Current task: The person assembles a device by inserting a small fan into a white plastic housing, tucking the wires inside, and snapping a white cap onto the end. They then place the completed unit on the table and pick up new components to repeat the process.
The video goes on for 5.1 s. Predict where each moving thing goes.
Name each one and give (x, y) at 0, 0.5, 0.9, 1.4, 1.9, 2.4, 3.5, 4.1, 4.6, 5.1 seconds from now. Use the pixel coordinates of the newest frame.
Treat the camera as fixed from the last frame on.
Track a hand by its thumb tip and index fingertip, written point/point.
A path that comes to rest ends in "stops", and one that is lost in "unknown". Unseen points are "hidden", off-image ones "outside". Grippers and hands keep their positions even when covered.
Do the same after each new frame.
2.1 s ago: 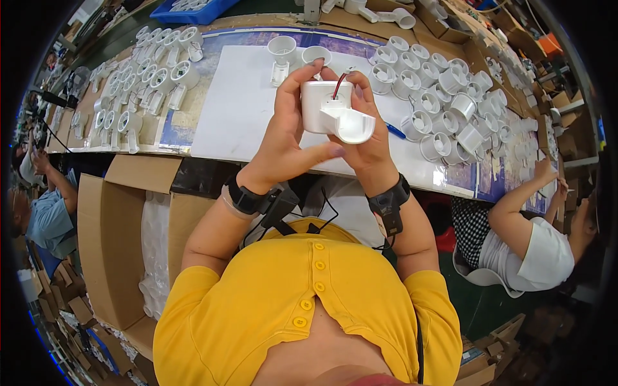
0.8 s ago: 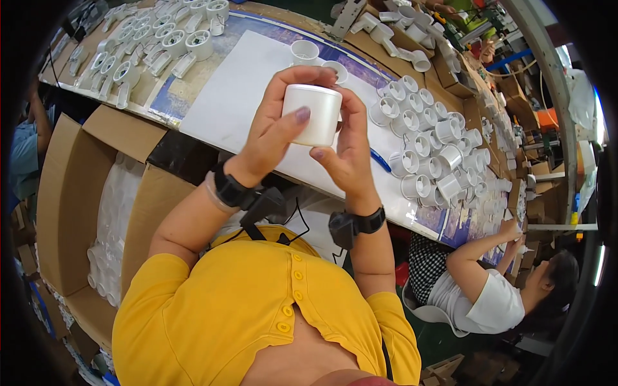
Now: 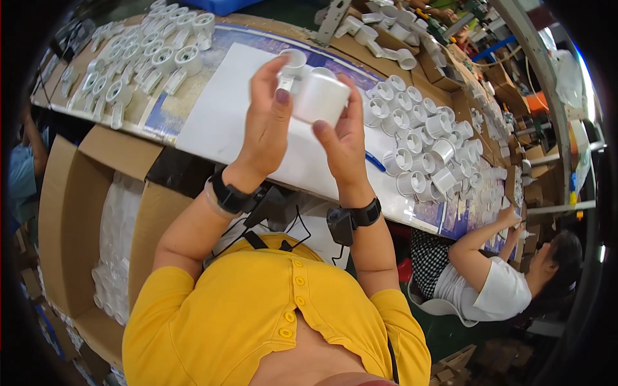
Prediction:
white fan housing with fan and wires fitted: (320, 99) (308, 105) (306, 104) (313, 107) (335, 124) (123, 41) (77, 71) (99, 70) stops
white plastic housing with grille and handle: (323, 72) (323, 72) (323, 72) (323, 72) (323, 72) (323, 72) (323, 72) (323, 72) (324, 97) (292, 122)
left hand: (287, 93)/(287, 65) (297, 95)/(304, 69) (312, 100)/(301, 72) (318, 118)/(304, 76) (297, 174)/(298, 110) (130, 66)/(141, 58) (88, 91)/(85, 91) (79, 72)/(81, 70) (265, 81)/(279, 73) (280, 113)/(300, 119)
right hand: (313, 123)/(337, 77) (320, 117)/(336, 74) (322, 108)/(330, 75) (331, 105)/(327, 77) (311, 131)/(312, 96) (337, 127)/(333, 103) (361, 127)/(354, 123) (315, 95)/(322, 78) (310, 111)/(334, 76) (419, 157)/(443, 140)

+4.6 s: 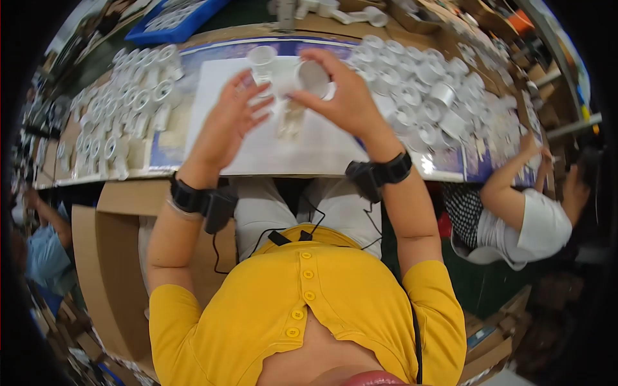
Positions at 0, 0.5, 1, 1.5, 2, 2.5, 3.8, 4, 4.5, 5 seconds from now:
white plastic housing with grille and handle: (304, 80) (282, 114) (272, 120) (303, 96) (276, 89) (282, 77) (275, 83) (277, 86) (285, 95) (287, 84)
small white cylindrical fan insert with wires: hidden hidden (457, 67) (381, 71) (353, 101) (338, 116) (329, 137) (322, 137) (334, 125) (324, 109)
left hand: (241, 85)/(254, 73) (269, 109)/(292, 108) (257, 115)/(277, 112) (289, 94)/(296, 87) (270, 89)/(270, 78) (302, 93)/(287, 73) (298, 102)/(304, 96) (301, 106)/(302, 97) (297, 115)/(274, 77) (290, 106)/(268, 64)
right hand: (295, 98)/(307, 57) (422, 110)/(440, 85) (461, 83)/(453, 68) (394, 90)/(375, 69) (365, 94)/(339, 73) (344, 127)/(328, 86) (323, 134)/(312, 116) (316, 127)/(310, 118) (331, 114)/(327, 109) (320, 101)/(317, 92)

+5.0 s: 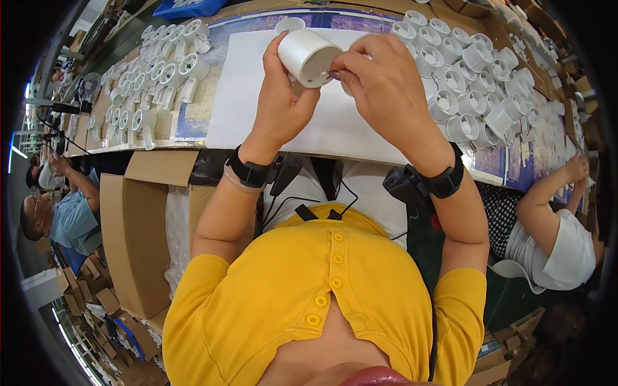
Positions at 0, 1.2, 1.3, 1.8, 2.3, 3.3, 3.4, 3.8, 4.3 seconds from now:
white plastic housing with grille and handle: (310, 58) (314, 59) (315, 59) (321, 63) (321, 64) (316, 90) stops
small white cylindrical fan insert with wires: (350, 87) (336, 100) (337, 100) (334, 111) (342, 110) (335, 122) (329, 124) (324, 128) (325, 129)
left hand: (314, 82)/(288, 37) (303, 93)/(291, 36) (304, 94)/(289, 35) (312, 102)/(292, 33) (310, 102)/(294, 33) (303, 108)/(302, 65) (301, 106)/(301, 66) (297, 107)/(297, 67) (302, 106)/(299, 66)
right hand: (346, 77)/(341, 68) (335, 81)/(330, 74) (335, 82)/(330, 76) (333, 91)/(330, 86) (338, 90)/(335, 87) (329, 106)/(327, 99) (324, 106)/(323, 100) (319, 102)/(316, 94) (319, 103)/(316, 97)

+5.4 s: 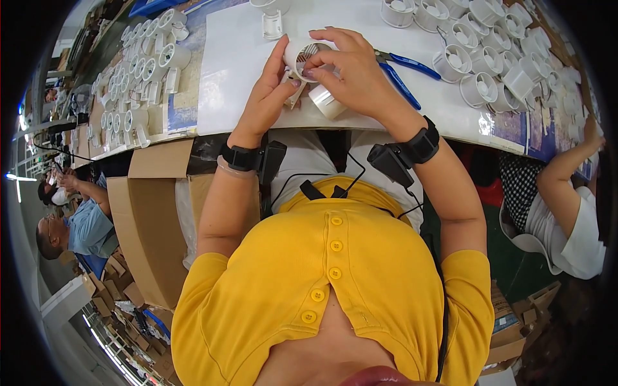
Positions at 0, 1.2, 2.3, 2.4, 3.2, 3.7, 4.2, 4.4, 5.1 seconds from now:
white plastic housing with grille and handle: (308, 60) (308, 55) (317, 58) (316, 58) (313, 59) (315, 57) (311, 60) (309, 61) (302, 37)
small white cylindrical fan insert with wires: (327, 100) (327, 97) (336, 98) (336, 97) (335, 95) (334, 94) (328, 98) (326, 99) (332, 70)
left hand: (295, 81)/(287, 41) (298, 78)/(288, 33) (306, 78)/(298, 40) (306, 77)/(296, 39) (302, 77)/(296, 41) (308, 78)/(293, 37) (304, 84)/(294, 40) (300, 80)/(296, 40) (287, 64)/(277, 24)
right hand: (314, 69)/(312, 65) (317, 69)/(315, 64) (322, 83)/(320, 70) (326, 81)/(325, 71) (325, 81)/(319, 74) (328, 77)/(322, 71) (318, 76)/(315, 74) (318, 80)/(316, 76) (336, 87)/(338, 45)

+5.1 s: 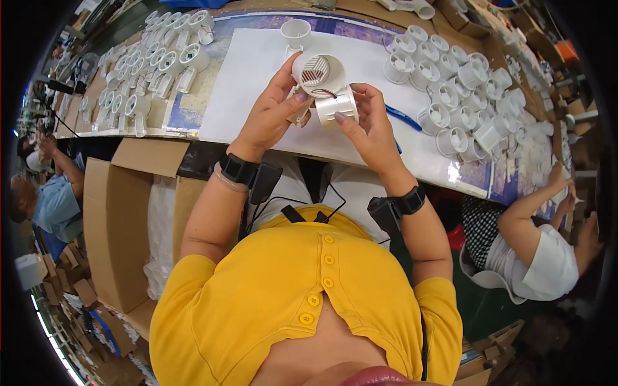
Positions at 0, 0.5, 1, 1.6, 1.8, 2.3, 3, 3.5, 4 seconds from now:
white plastic housing with grille and handle: (319, 74) (321, 82) (312, 88) (302, 93) (304, 96) (313, 98) (312, 99) (317, 93) (317, 103)
small white cylindrical fan insert with wires: (336, 107) (341, 76) (336, 73) (330, 76) (333, 81) (340, 77) (329, 83) (338, 83) (328, 90)
left hand: (303, 94)/(300, 57) (313, 99)/(315, 69) (305, 93)/(316, 75) (306, 100)/(299, 88) (305, 101)/(299, 92) (313, 103)/(306, 89) (301, 103)/(295, 95) (302, 112)/(301, 102) (308, 80)/(330, 72)
right hand: (336, 122)/(345, 87) (351, 99)/(326, 50) (336, 107)/(319, 44) (329, 103)/(319, 49) (329, 103)/(323, 54) (331, 89)/(330, 48) (332, 97)/(313, 59) (338, 112)/(317, 60) (326, 101)/(300, 70)

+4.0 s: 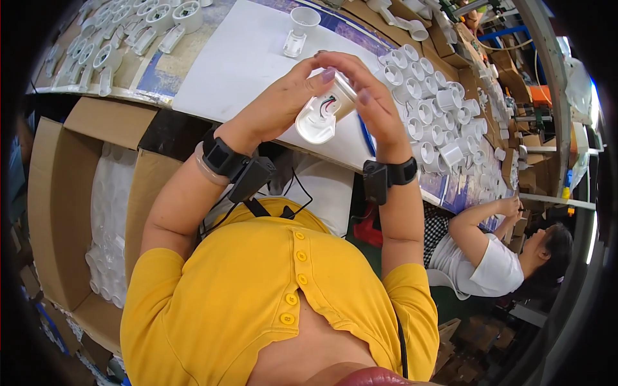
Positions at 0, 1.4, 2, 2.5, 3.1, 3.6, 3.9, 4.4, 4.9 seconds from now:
white plastic housing with grille and handle: (328, 97) (309, 88) (307, 89) (286, 69) (286, 70) (285, 68) (288, 68) (300, 87) (298, 91)
small white cylindrical fan insert with wires: (343, 88) hidden hidden (296, 52) (296, 53) (295, 51) (298, 51) (308, 66) (308, 71)
left hand: (329, 73)/(340, 71) (300, 59)/(308, 57) (299, 62)/(307, 56) (304, 62)/(292, 41) (305, 67)/(291, 43) (305, 65)/(289, 39) (307, 66)/(291, 36) (313, 113)/(308, 55) (302, 114)/(317, 66)
right hand: (346, 99)/(322, 61) (322, 65)/(300, 56) (323, 70)/(299, 57) (316, 88)/(319, 83) (314, 88)/(318, 87) (314, 83)/(317, 82) (309, 87)/(313, 88) (322, 82)/(313, 89) (333, 70)/(326, 86)

